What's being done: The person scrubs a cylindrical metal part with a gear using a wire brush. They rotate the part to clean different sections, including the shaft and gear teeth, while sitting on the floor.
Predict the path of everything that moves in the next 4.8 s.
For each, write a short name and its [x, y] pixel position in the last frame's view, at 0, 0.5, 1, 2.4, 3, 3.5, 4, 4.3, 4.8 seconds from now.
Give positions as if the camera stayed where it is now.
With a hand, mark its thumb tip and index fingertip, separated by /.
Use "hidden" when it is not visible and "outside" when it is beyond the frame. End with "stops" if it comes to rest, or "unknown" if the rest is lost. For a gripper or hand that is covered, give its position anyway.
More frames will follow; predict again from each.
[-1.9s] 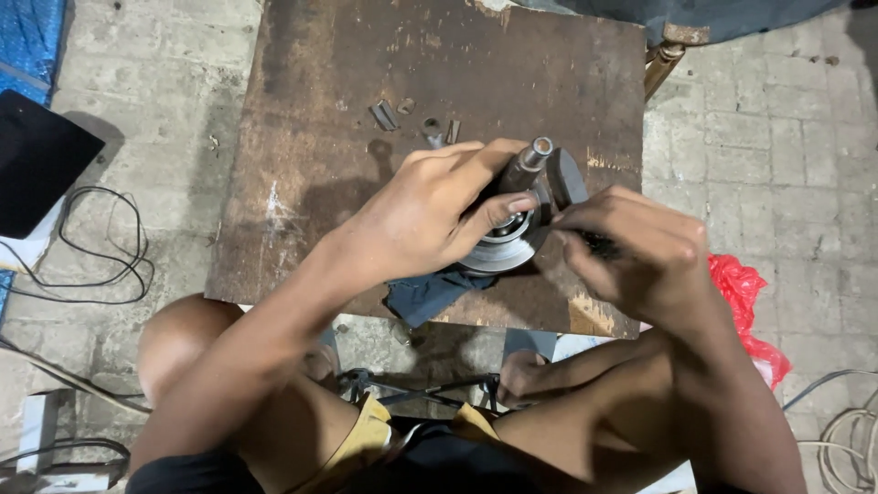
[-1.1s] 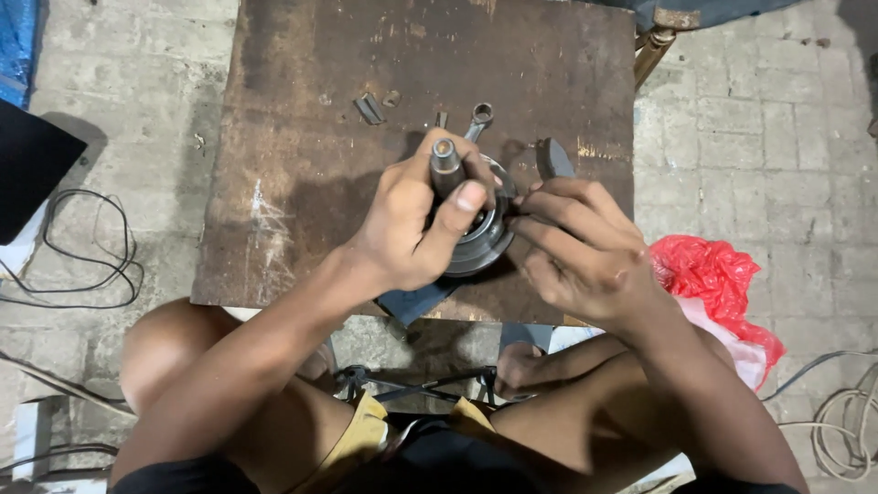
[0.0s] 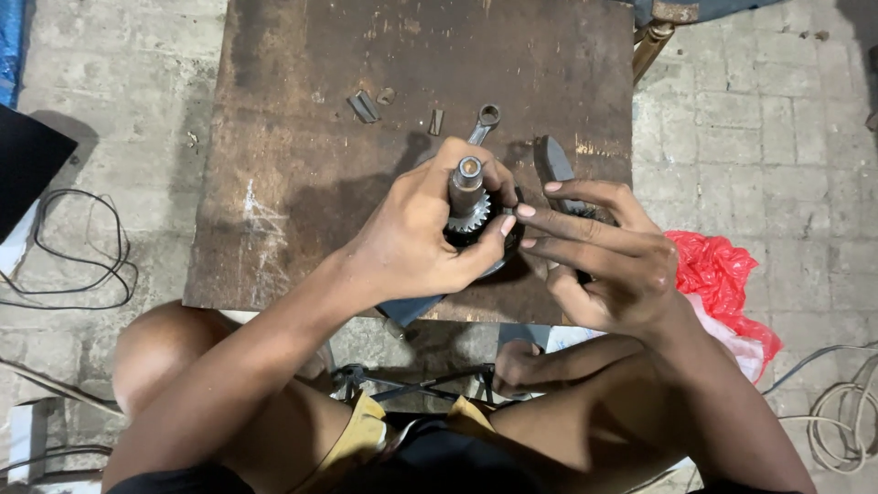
metal crankshaft with gear and connecting rod: [469, 209] [468, 207] [467, 200] [473, 208] [482, 213] [490, 219] [489, 215] stops
left hand: [505, 224]/[491, 183] [513, 223]/[494, 187] [506, 212]/[489, 179] [504, 211]/[489, 184] [504, 220]/[501, 185] [512, 226]/[506, 193] [518, 220]/[506, 182] [511, 208]/[496, 165] [510, 210]/[500, 172]
right hand: [556, 268]/[534, 248] [545, 267]/[527, 246] [533, 250]/[525, 223] [534, 253]/[523, 230] [525, 262]/[518, 245] [535, 260]/[531, 241] [544, 257]/[534, 239] [527, 249]/[523, 239] [523, 254]/[517, 235]

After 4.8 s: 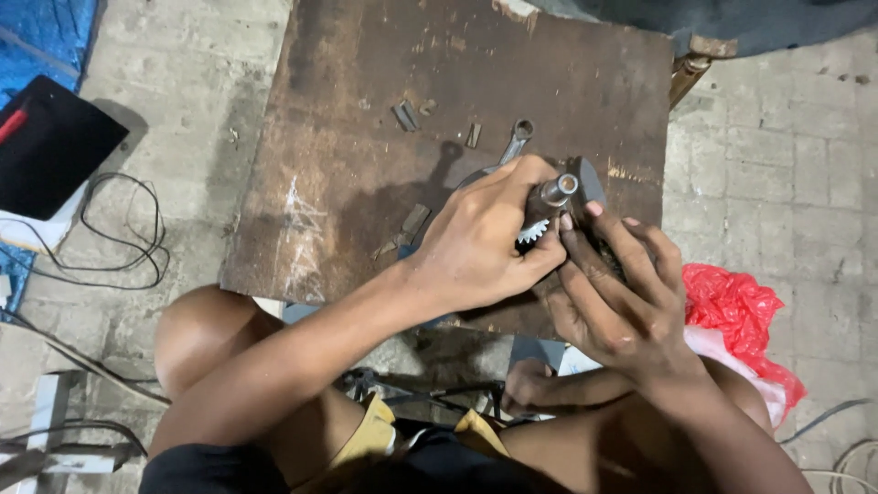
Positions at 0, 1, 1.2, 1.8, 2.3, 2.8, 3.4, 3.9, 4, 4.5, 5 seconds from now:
metal crankshaft with gear and connecting rod: [535, 222] [530, 236] [530, 238] [531, 226] [528, 229] [531, 230] [532, 233] stops
left hand: [555, 224]/[550, 186] [549, 239]/[549, 209] [550, 243]/[551, 212] [555, 230]/[551, 204] [555, 234]/[548, 202] [559, 236]/[552, 202] [560, 239]/[552, 208] [555, 242]/[553, 216] stops
right hand: [559, 269]/[555, 249] [594, 262]/[579, 244] [594, 261]/[582, 238] [549, 287]/[552, 278] [573, 267]/[569, 258] [572, 270]/[572, 262] [565, 275]/[573, 263] [562, 273]/[581, 256] [566, 274]/[584, 252] [580, 263]/[582, 248] [584, 257]/[579, 237]

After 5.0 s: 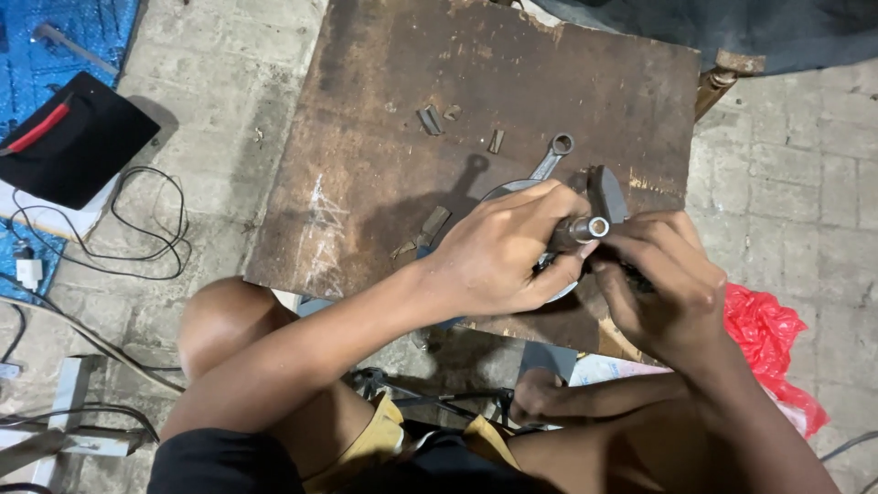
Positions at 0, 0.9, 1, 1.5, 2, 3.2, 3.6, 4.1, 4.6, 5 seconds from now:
metal crankshaft with gear and connecting rod: [560, 242] [552, 230] [552, 231] [554, 232] [555, 234] [559, 220] [566, 218] [565, 219] [574, 216] [583, 214]
left hand: [576, 251]/[578, 223] [578, 237]/[572, 209] [577, 235]/[573, 208] [581, 236]/[571, 214] [579, 240]/[574, 212] [568, 223]/[569, 202] [572, 225]/[577, 187] [574, 221]/[576, 189] [584, 222]/[583, 182] [601, 223]/[589, 178]
right hand: [605, 264]/[601, 244] [583, 272]/[590, 255] [586, 272]/[590, 255] [600, 263]/[591, 246] [594, 267]/[599, 253] [559, 317]/[560, 293] [590, 275]/[594, 256] [579, 267]/[583, 282] [549, 301]/[557, 314] [596, 263]/[604, 265]

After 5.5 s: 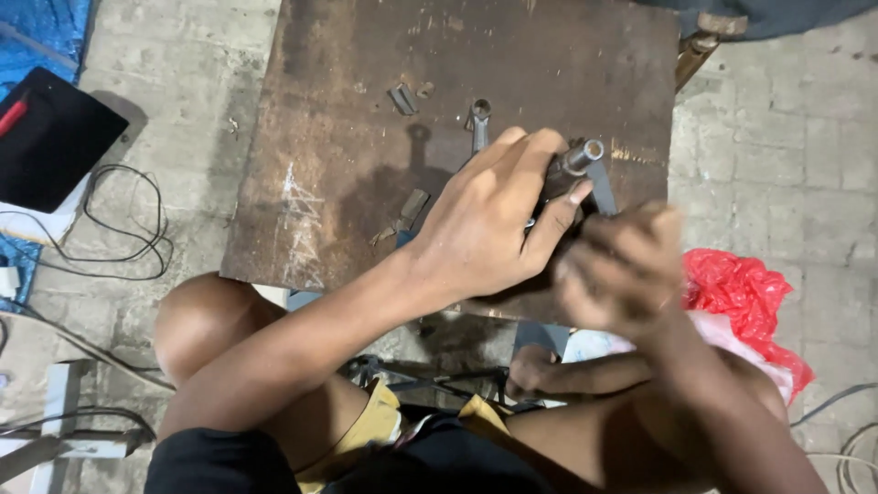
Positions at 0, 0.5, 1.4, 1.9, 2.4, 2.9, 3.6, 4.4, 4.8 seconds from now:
metal crankshaft with gear and connecting rod: [551, 189] [551, 189] [549, 188] [545, 185] [518, 206] [507, 219] [520, 209] stops
left hand: [576, 192]/[561, 149] [568, 193]/[556, 155] [564, 195]/[554, 150] [555, 192]/[549, 152] [567, 192]/[567, 172] [555, 173]/[553, 197] [569, 192]/[577, 194] [577, 199]/[584, 204] [573, 191]/[577, 195]
right hand: [563, 249]/[559, 259] [538, 278]/[538, 273] [545, 259]/[546, 283] [542, 269]/[541, 266] [535, 278]/[545, 254] [498, 296]/[518, 297] [566, 250]/[579, 251] [586, 268]/[598, 281] [551, 273]/[560, 287]

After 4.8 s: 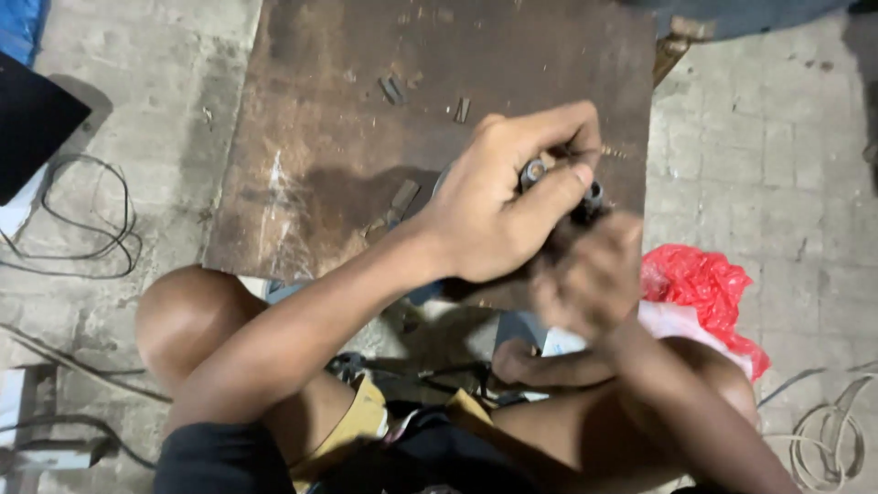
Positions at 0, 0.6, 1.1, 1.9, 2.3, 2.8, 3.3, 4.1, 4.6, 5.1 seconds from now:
metal crankshaft with gear and connecting rod: [527, 189] [538, 199] [540, 204] [537, 196] [528, 190] [526, 189] [531, 181] [537, 193] [558, 179] [532, 209]
left hand: [575, 176]/[578, 181] [586, 195]/[570, 211] [593, 209]/[571, 219] [592, 194]/[586, 212] [579, 182]/[573, 207] [612, 161]/[609, 176] [627, 125]/[628, 138] [650, 98]/[639, 98] [620, 137]/[605, 144] [548, 182]/[530, 144]
right hand: [541, 263]/[550, 277] [532, 274]/[532, 286] [548, 258]/[570, 277] [551, 262]/[568, 271] [531, 268]/[562, 251] [522, 251]/[553, 204] [507, 296]/[548, 257] [532, 270]/[568, 195] [520, 258]/[562, 205] [498, 262]/[554, 218]

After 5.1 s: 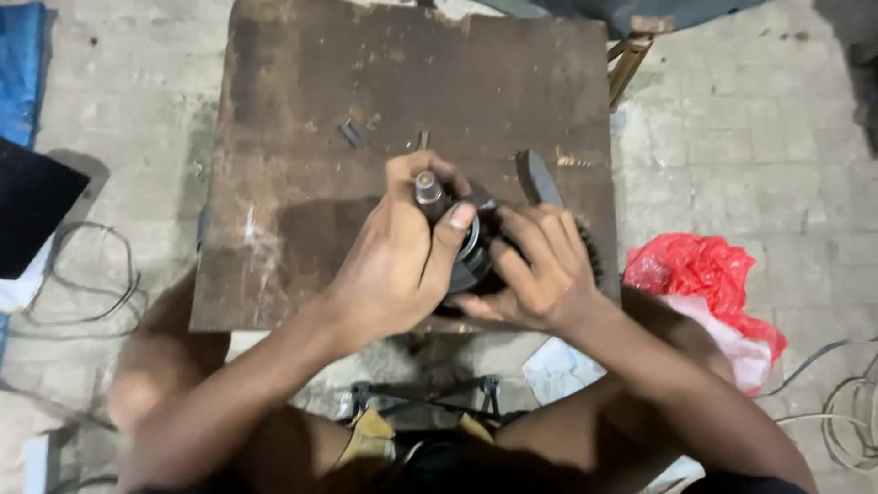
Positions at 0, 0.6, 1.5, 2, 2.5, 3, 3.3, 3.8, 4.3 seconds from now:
metal crankshaft with gear and connecting rod: [453, 236] [443, 219] [467, 218] [463, 209] [472, 211] [473, 210] [477, 209] [474, 212] [467, 209]
left hand: [459, 209]/[440, 174] [464, 197]/[453, 184] [491, 199]/[468, 176] [491, 190]/[471, 169] [500, 193]/[480, 168] [508, 197]/[483, 162] [514, 194]/[490, 161] [507, 201]/[493, 170] [499, 196]/[485, 170]
right hand: [448, 286]/[492, 233] [474, 286]/[486, 281] [479, 297]/[488, 306] [484, 283]/[501, 303] [517, 256]/[520, 263] [521, 243]/[537, 260] [532, 240]/[542, 252] [514, 273]/[537, 292] [485, 283]/[499, 300]

